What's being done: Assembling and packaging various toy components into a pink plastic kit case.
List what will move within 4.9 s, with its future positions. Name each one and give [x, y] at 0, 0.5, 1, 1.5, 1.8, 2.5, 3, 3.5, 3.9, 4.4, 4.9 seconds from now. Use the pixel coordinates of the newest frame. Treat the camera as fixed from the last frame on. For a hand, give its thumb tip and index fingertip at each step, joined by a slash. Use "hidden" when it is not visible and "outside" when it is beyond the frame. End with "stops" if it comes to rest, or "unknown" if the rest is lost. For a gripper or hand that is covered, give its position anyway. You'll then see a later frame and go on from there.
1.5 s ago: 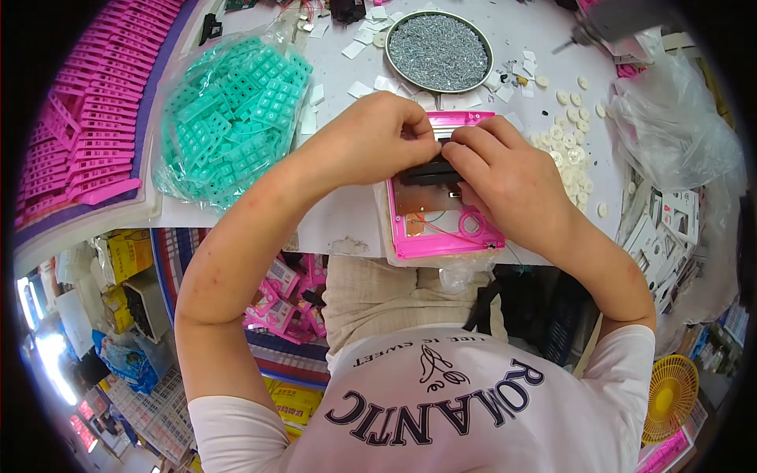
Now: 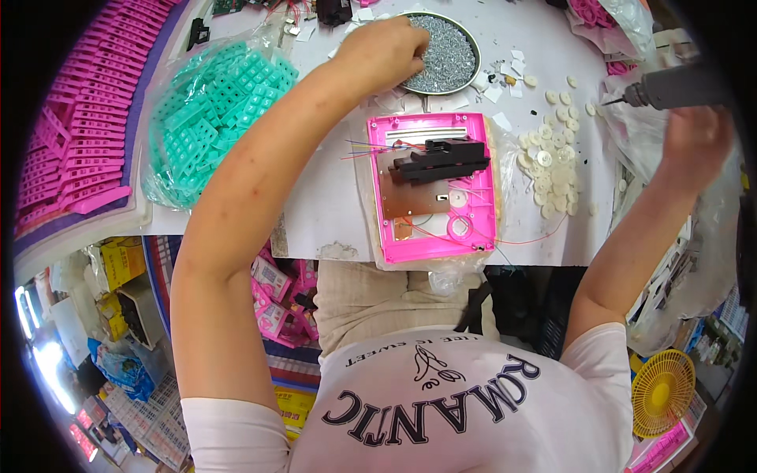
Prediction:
gray electric screwdriver: [680, 88] [603, 40] [654, 232] [651, 210] [618, 136] [592, 159] [610, 11] [610, 11] [610, 11] [610, 11] outside
black plastic toy mechanism: [440, 162] [440, 162] [440, 162] [444, 162] [442, 167] [428, 169] [435, 147] [440, 125] [431, 138] [434, 132] [434, 132]
left hand: [423, 54]/[418, 50] [421, 33]/[402, 35] [458, 204]/[450, 199] [445, 194]/[433, 164] [424, 191]/[420, 157] [423, 190]/[421, 155] [422, 175]/[405, 129] [421, 183]/[410, 130] [418, 183]/[412, 134] [414, 111]/[405, 91] [429, 45]/[412, 45]

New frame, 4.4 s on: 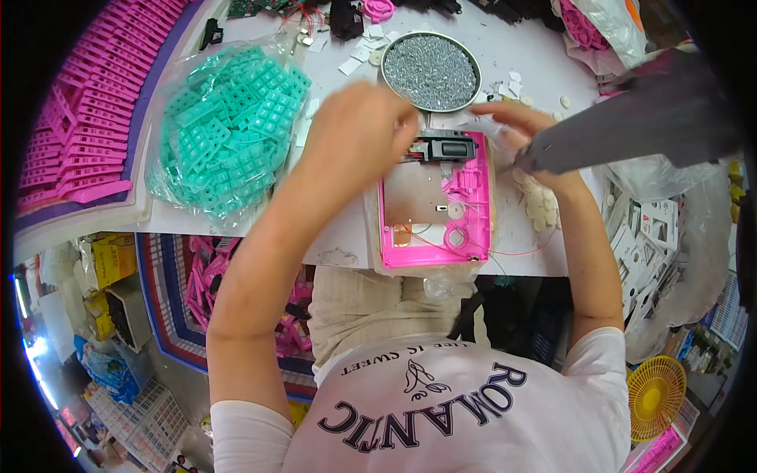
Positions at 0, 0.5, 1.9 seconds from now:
gray electric screwdriver: [627, 124] [557, 29] [584, 98]
black plastic toy mechanism: [435, 148] [435, 148] [453, 145]
left hand: [411, 127]/[404, 108] [427, 65]/[410, 63] [441, 162]/[446, 149]
right hand: [494, 144]/[472, 105] [558, 43]/outside [488, 94]/[490, 80]

